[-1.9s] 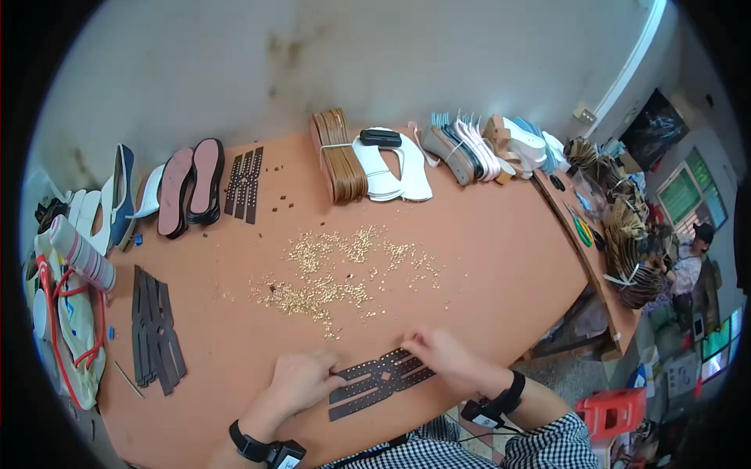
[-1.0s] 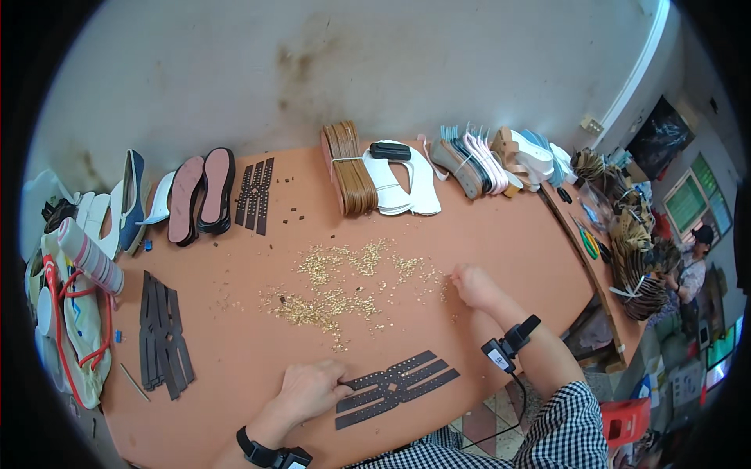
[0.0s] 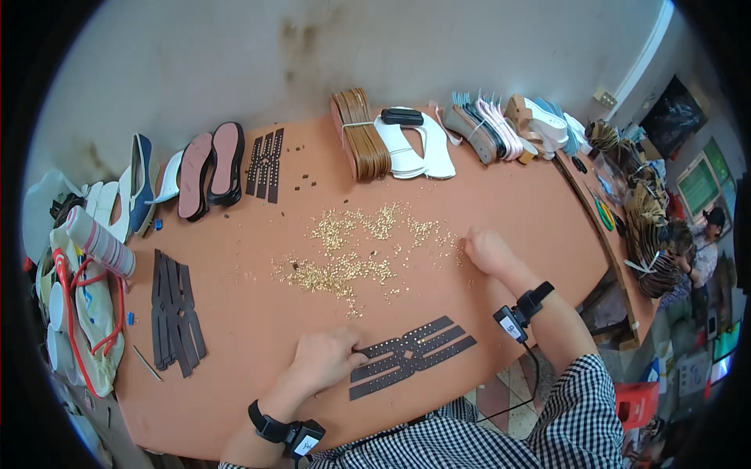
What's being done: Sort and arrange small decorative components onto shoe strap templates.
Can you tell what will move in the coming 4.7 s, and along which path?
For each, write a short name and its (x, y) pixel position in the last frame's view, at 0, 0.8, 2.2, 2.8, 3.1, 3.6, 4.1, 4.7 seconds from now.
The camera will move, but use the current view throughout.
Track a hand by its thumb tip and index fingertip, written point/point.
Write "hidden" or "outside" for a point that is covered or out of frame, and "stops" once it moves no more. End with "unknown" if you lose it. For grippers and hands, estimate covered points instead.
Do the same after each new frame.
right hand: (468, 242)/(473, 240) (427, 341)/(429, 334) (428, 308)/(430, 307) (460, 241)/(460, 239) (462, 240)/(460, 241) (460, 240)/(462, 240) (441, 318)/(444, 313) (430, 337)/(432, 330)

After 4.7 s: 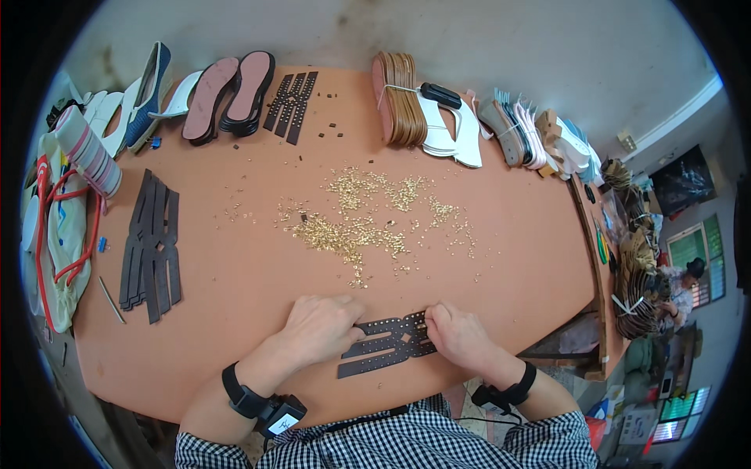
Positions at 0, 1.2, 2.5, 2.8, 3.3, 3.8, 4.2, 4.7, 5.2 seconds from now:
right hand: (428, 324)/(431, 316) (430, 323)/(433, 315) (431, 326)/(432, 320) (429, 327)/(433, 318) (428, 326)/(434, 318) (427, 325)/(432, 317) (430, 323)/(433, 316) (429, 322)/(430, 315) (454, 271)/(456, 268)

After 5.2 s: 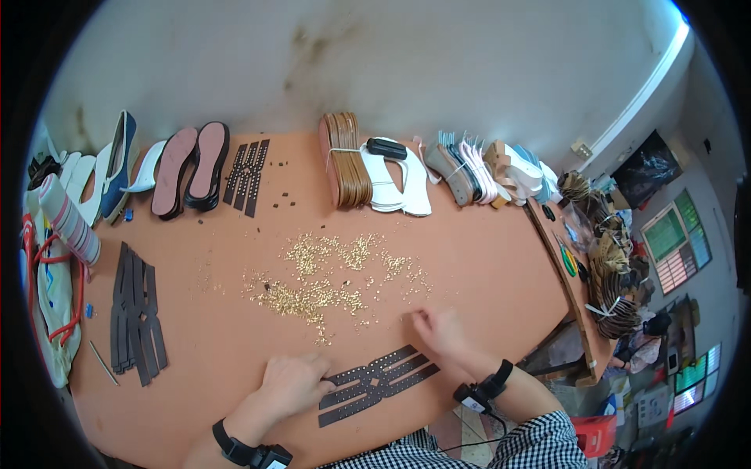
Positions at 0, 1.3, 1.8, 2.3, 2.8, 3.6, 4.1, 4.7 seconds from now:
right hand: (415, 317)/(416, 313) (420, 293)/(422, 295) (399, 367)/(402, 361) (394, 366)/(399, 362) (393, 364)/(397, 358) (392, 360)/(390, 348) (442, 304)/(443, 301) (429, 275)/(429, 274)

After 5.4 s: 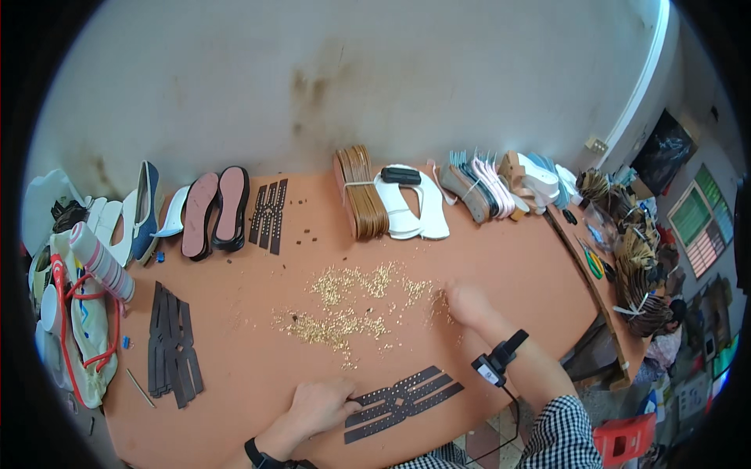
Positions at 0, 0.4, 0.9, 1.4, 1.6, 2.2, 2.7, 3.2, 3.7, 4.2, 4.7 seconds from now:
right hand: (452, 295)/(453, 295) (449, 323)/(455, 324) (430, 380)/(431, 374) (431, 380)/(431, 372) (432, 377)/(430, 372) (432, 375)/(430, 373) (432, 375)/(430, 368) (448, 290)/(450, 291) (447, 284)/(452, 286) (446, 313)/(448, 314) (442, 361)/(442, 358)

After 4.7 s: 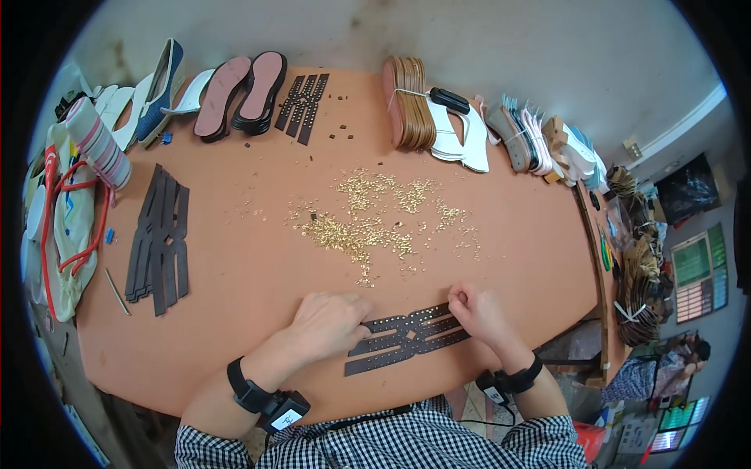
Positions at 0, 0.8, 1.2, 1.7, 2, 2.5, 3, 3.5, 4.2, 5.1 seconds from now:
right hand: (453, 300)/(454, 296) (452, 293)/(454, 290) (455, 296)/(454, 290) (443, 319)/(444, 314) (441, 318)/(443, 311) (441, 318)/(442, 312) (439, 321)/(440, 312) (435, 318)/(443, 311) (411, 266)/(412, 265) (410, 268)/(412, 263)

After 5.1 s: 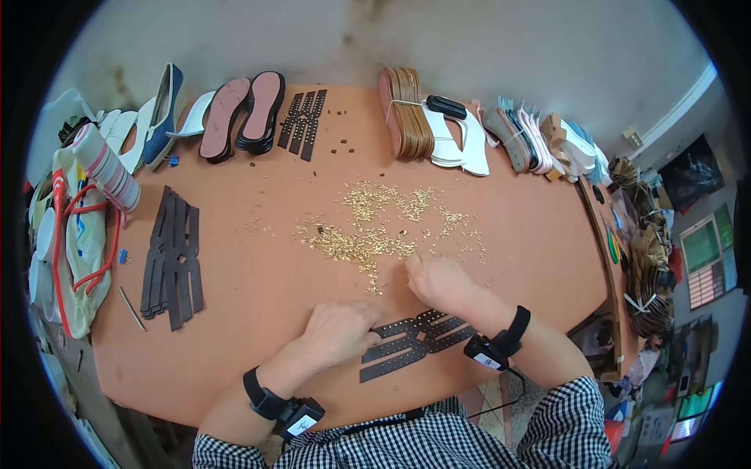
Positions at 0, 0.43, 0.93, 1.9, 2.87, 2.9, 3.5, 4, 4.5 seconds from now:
right hand: (416, 275)/(418, 270) (456, 311)/(459, 307) (453, 315)/(455, 309) (450, 315)/(452, 308) (423, 278)/(428, 277) (425, 277)/(430, 277) (421, 276)/(417, 271) (424, 278)/(422, 272) (440, 330)/(443, 323)

